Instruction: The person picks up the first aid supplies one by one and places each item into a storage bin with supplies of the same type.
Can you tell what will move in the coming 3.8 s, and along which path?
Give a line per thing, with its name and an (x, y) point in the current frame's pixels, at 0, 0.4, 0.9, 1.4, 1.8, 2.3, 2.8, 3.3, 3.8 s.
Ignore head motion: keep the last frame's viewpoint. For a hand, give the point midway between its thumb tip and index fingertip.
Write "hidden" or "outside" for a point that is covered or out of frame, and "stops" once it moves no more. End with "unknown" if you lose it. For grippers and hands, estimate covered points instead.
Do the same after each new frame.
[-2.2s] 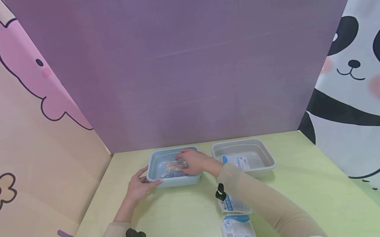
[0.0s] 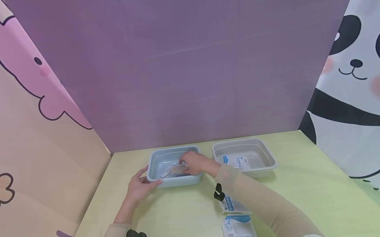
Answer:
right hand: (189, 166) (189, 167) (189, 168) (187, 164) (186, 159) (189, 158) (191, 156) (193, 156) (195, 155)

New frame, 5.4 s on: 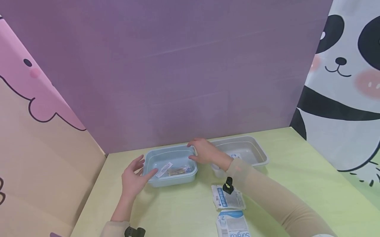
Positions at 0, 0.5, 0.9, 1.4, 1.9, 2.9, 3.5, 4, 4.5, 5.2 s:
left hand: (159, 161) (161, 161) (163, 160) (164, 159) (166, 159) (169, 157) (172, 157) (173, 157) (176, 156) (181, 156)
right hand: (196, 150) (197, 150) (198, 150) (202, 149) (204, 149) (206, 148) (209, 148) (213, 147) (217, 146) (224, 146)

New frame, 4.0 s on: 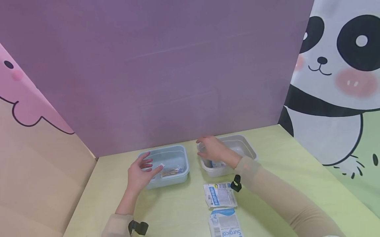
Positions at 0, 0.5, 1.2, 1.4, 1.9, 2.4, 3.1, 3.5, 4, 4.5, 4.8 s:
left hand: (165, 158) (168, 156) (173, 156) (175, 156) (179, 156) (188, 155) (196, 158) (203, 161) (209, 166) (213, 171) (214, 172)
right hand: (204, 147) (208, 146) (215, 145) (218, 145) (223, 145) (232, 142) (238, 141) (241, 140) (244, 141) (246, 141) (247, 141)

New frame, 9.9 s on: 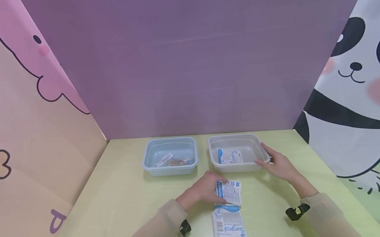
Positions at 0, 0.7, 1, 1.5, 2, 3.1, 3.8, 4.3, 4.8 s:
white gauze packet with blue stripe and yellow dot: (227, 192) (231, 191) (232, 186) (233, 168) (233, 159) (233, 145) (236, 146) (237, 148) (237, 149)
left hand: (233, 189) (235, 186) (237, 182) (237, 167) (236, 159) (237, 145) (240, 145) stops

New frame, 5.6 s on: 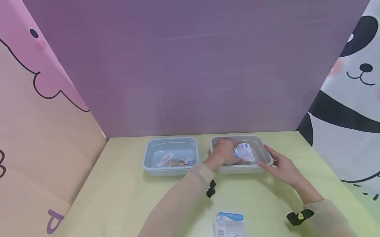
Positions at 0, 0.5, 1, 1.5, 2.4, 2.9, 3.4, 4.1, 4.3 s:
left hand: (246, 151) (246, 148) (246, 151) (245, 165) (250, 183) (247, 193) (246, 199) (245, 209) (246, 213)

